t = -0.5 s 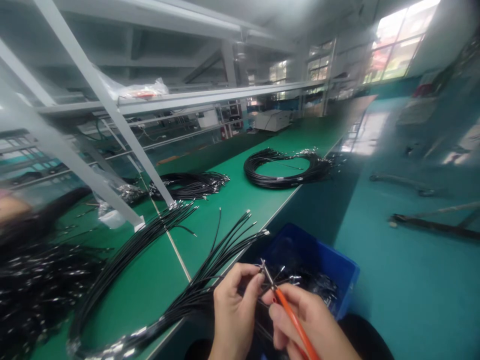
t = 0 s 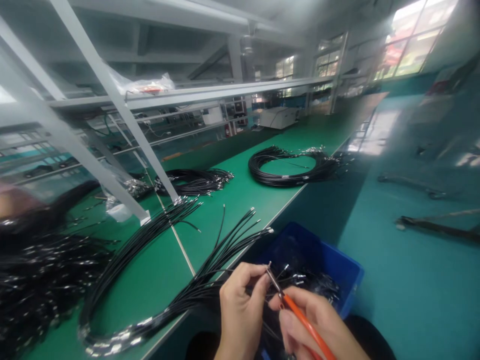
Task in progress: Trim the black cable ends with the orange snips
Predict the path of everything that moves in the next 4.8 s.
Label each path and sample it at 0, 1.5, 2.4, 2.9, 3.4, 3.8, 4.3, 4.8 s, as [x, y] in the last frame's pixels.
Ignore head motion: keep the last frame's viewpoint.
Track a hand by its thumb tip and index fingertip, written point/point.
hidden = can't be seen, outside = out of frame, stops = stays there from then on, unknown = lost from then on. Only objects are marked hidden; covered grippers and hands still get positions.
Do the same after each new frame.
orange snips: hidden [303, 290] [304, 289] [307, 291] [301, 292] [296, 295] [304, 305] [295, 303]
black cable: [267, 273] [274, 281] [276, 280] [279, 281] [277, 280] [279, 278] [257, 269] [260, 276]
left hand: [266, 275]/[271, 276] [277, 283]/[279, 293] [277, 285]/[281, 298] [277, 283]/[281, 297] [273, 283]/[279, 296] [274, 284]/[280, 298] [256, 274]/[257, 281] [259, 280]/[258, 287]

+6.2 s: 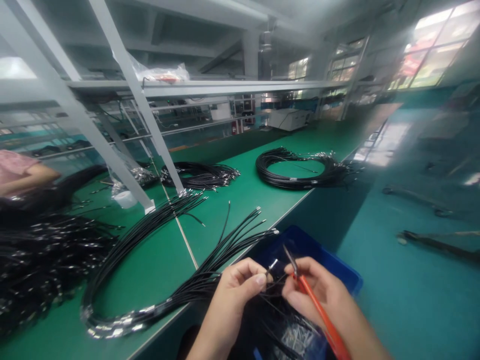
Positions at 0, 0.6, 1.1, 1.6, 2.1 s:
orange snips: [310, 295] [297, 297] [308, 310] [307, 308] [306, 306]
black cable: [269, 272] [279, 276] [266, 268] [269, 273] [269, 273]
left hand: [267, 275]/[268, 286] [276, 280]/[282, 289] [264, 272]/[264, 282] [268, 275]/[268, 285] [269, 277]/[268, 286]
right hand: [281, 294]/[286, 275] [279, 279]/[287, 265] [295, 324]/[285, 321] unknown

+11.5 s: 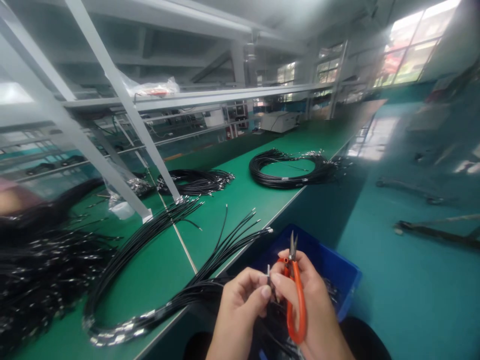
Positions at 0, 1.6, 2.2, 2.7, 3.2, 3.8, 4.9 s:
orange snips: [296, 285] [285, 306] [293, 306] [292, 305] [294, 307] [313, 280] [309, 290]
black cable: [269, 280] [266, 269] [263, 265] [269, 269] [273, 264] [283, 274] [285, 279]
left hand: [273, 286]/[272, 292] [266, 272]/[268, 274] [264, 270]/[267, 272] [267, 272]/[271, 277] [270, 267]/[276, 271] [280, 279]/[286, 278] [281, 280]/[284, 294]
right hand: [271, 269]/[282, 257] [263, 307]/[265, 298] [271, 304]/[273, 303] [273, 298]/[275, 303] [275, 308]/[281, 305] [289, 262]/[299, 253] [286, 270]/[298, 258]

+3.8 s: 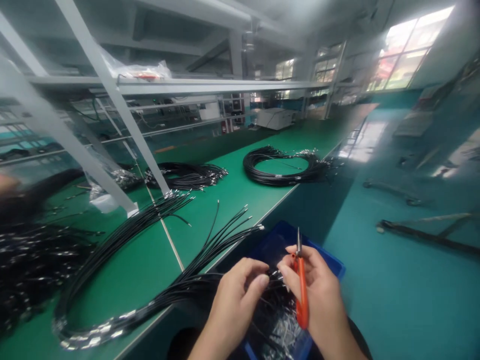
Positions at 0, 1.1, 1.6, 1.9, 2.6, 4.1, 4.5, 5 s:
orange snips: [301, 280] [296, 290] [289, 294] [295, 301] [289, 299] [305, 311] [305, 290] [300, 288]
black cable: [271, 274] [273, 279] [268, 274] [255, 267] [257, 269] [261, 278] [273, 278] [276, 284]
left hand: [269, 279]/[274, 277] [270, 280]/[272, 294] [264, 277]/[267, 289] [253, 269]/[255, 283] [254, 275]/[257, 285] [260, 280]/[261, 288] [268, 283]/[272, 291] [273, 286]/[279, 298]
right hand: [279, 262]/[289, 252] [275, 270]/[287, 257] [275, 274]/[283, 261] [287, 308]/[271, 296] [280, 301]/[268, 303] [296, 315]/[283, 302] [280, 272]/[287, 259] [278, 284]/[294, 263]

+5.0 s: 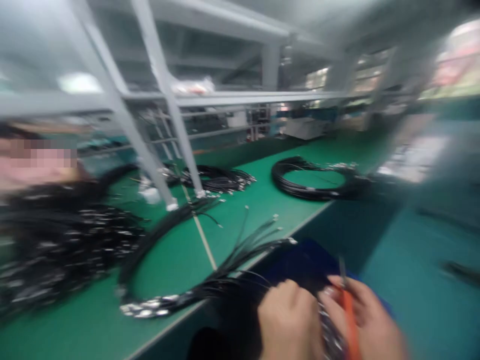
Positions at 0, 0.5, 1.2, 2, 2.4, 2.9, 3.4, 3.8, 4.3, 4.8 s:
orange snips: [349, 312] [347, 315] [343, 319] [348, 335] [346, 328] [340, 326] [347, 331] [346, 327] [336, 338] [331, 293]
black cable: [317, 301] [314, 295] [316, 294] [298, 284] [302, 289] [302, 288] [300, 287] [300, 288] [299, 287] [306, 296]
left hand: [314, 302]/[320, 317] [312, 304]/[320, 314] [309, 299]/[316, 314] [297, 286]/[297, 294] [303, 292]/[304, 302] [301, 290]/[302, 301] [299, 288]/[299, 298] [301, 291]/[298, 300] [298, 288]/[298, 298] [304, 298]/[305, 313]

